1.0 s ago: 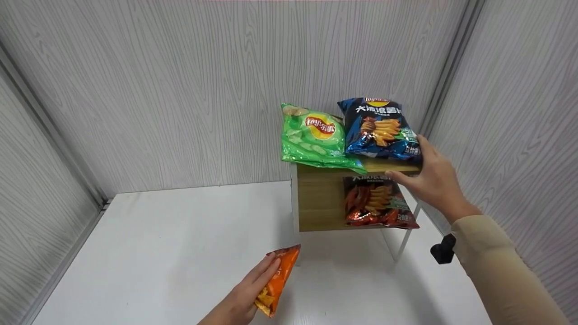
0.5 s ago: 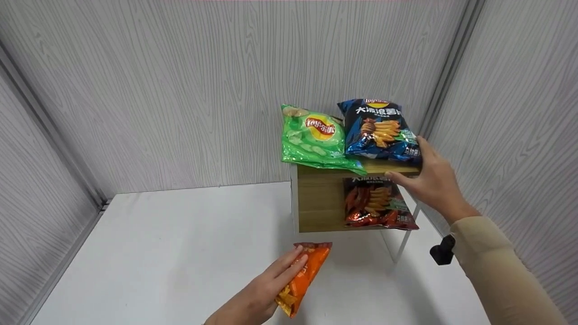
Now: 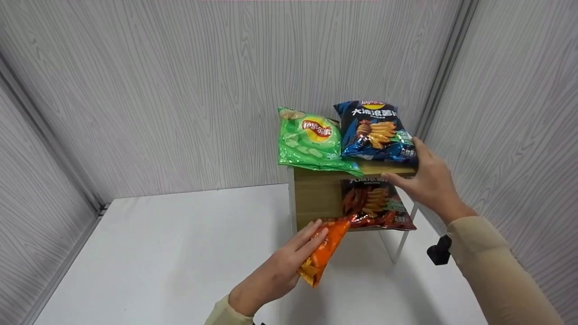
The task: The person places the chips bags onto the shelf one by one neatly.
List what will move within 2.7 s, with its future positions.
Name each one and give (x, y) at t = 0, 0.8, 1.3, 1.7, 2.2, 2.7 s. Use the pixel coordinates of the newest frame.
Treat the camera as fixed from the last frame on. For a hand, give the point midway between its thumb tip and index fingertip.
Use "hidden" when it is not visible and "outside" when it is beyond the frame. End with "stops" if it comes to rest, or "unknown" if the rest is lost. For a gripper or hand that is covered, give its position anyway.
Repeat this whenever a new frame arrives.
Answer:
orange chips bag: (323, 248) (335, 202) (328, 200) (323, 200) stops
left hand: (316, 240) (326, 195) (323, 195) (327, 197) (336, 202) (337, 209)

